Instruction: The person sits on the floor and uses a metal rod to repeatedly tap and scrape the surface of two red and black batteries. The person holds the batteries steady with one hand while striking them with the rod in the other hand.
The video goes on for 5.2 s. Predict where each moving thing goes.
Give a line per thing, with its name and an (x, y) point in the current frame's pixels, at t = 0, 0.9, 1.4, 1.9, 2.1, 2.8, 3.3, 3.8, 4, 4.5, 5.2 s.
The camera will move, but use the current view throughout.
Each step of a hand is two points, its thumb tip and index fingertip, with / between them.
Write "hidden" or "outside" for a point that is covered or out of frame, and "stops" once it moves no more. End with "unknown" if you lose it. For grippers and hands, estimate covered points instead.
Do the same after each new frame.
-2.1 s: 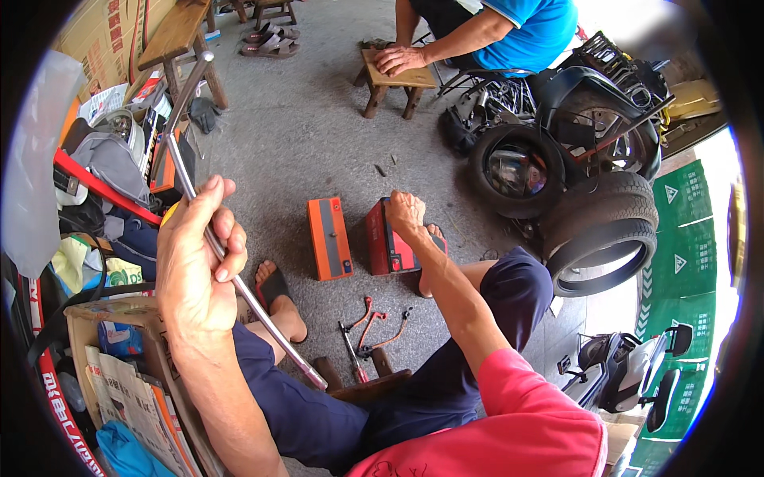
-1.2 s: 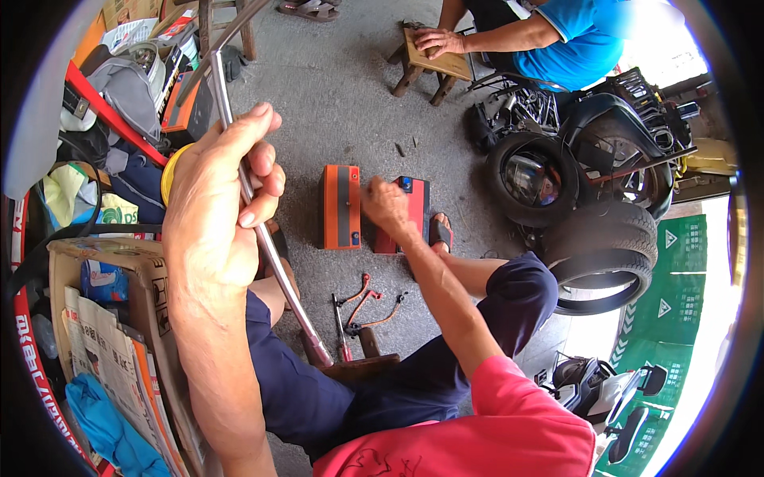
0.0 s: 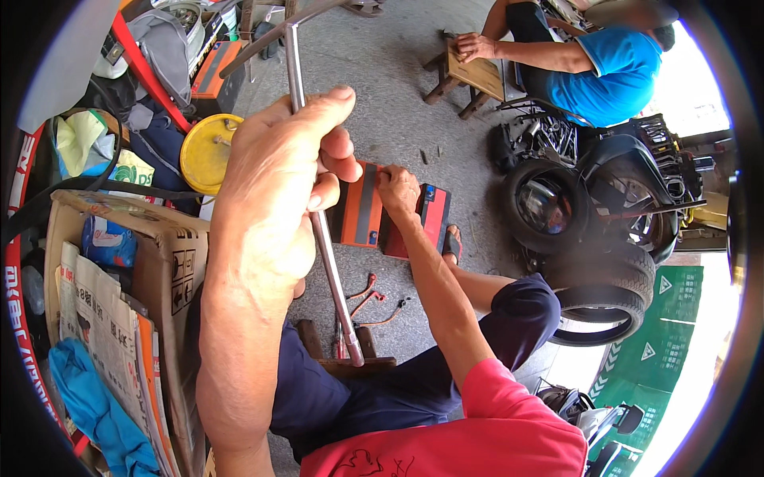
metal T-handle socket wrench: (308, 161) (310, 166) (311, 165) (345, 141) (425, 138) (461, 133) (450, 129) (443, 130) stops
left hand: (344, 93)/(349, 112) (345, 94)/(349, 114) (345, 94)/(345, 115) (369, 108)/(379, 108) (445, 124)/(449, 135) (464, 140)/(456, 139) (454, 136)/(442, 138) (447, 138)/(435, 140) (447, 139)/(434, 142) (441, 139)/(429, 143) (440, 142)/(427, 146)
right hand: (383, 172)/(385, 171) (382, 175)/(388, 174) (383, 176)/(387, 174) (450, 98)/(451, 128) (516, 86)/(497, 93) (483, 132)/(486, 127) (469, 130)/(473, 119) (462, 128)/(466, 121) (460, 133)/(464, 123) (456, 135)/(461, 120) (463, 136)/(464, 125)

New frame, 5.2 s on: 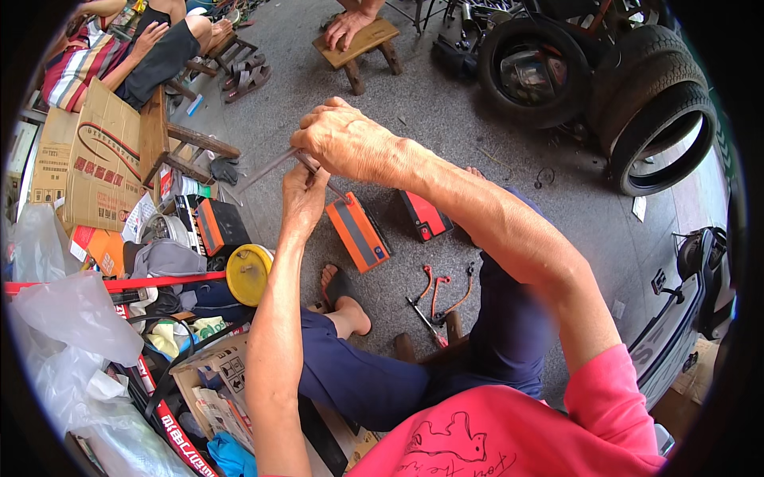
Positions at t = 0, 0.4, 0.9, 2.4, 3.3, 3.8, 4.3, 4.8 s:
metal T-handle socket wrench: (310, 166) (299, 163) hidden (302, 166) (303, 168) (298, 177) (298, 182) (306, 181)
left hand: (328, 164)/(326, 175) (330, 167)/(320, 161) (337, 156)/(322, 141) (324, 162)/(319, 152) (315, 160)/(318, 163) (315, 169)/(314, 169) (324, 178)/(317, 170) (328, 184)/(325, 181)
right hand: (318, 158)/(310, 151) (306, 167)/(305, 164) (293, 164)/(291, 158) (304, 175)/(294, 169) (310, 168)/(301, 156) (306, 170)/(305, 160) (301, 186)/(297, 174) (289, 187)/(303, 184)

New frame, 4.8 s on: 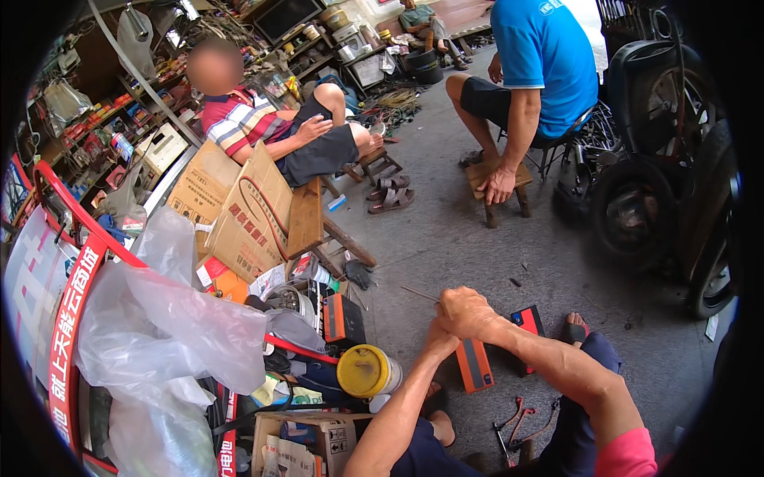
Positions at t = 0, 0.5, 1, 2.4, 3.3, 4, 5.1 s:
metal T-handle socket wrench: (449, 310) (450, 309) (448, 312) (503, 288) (493, 297) hidden (521, 288)
left hand: (463, 316)/(460, 313) (466, 315)/(468, 328) (465, 322)/(465, 329) (511, 296)/(509, 297) (514, 297)/(511, 278) (526, 295)/(521, 271) (524, 293)/(522, 288)
right hand: (440, 313)/(449, 312) (435, 305)/(449, 318) (432, 310)/(448, 317) (505, 286)/(513, 283) (496, 288)/(499, 288) (511, 274)/(513, 269) (518, 282)/(520, 276)

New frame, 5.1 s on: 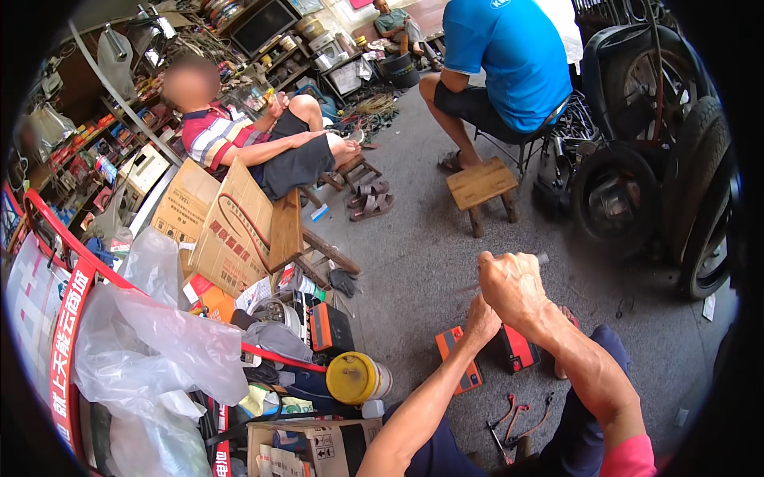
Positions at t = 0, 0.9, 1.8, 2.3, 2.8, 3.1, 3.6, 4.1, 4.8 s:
metal T-handle socket wrench: (499, 286) (495, 278) (485, 284) (482, 296) (482, 297) (492, 287) (491, 288) (489, 285) (454, 306)
left hand: (504, 291)/(502, 286) (504, 292)/(501, 283) (504, 293)/(501, 280) (499, 302)/(496, 289) (441, 350)/(436, 345) (415, 363)/(413, 358) (402, 368)/(400, 362) stops
right hand: (492, 281)/(494, 275) (493, 282)/(495, 273) (491, 288)/(488, 283) (479, 292)/(480, 293) (477, 305)/(474, 301) (490, 288)/(482, 285) (483, 284)/(479, 277) (486, 276)/(479, 272) (447, 309)/(439, 306)

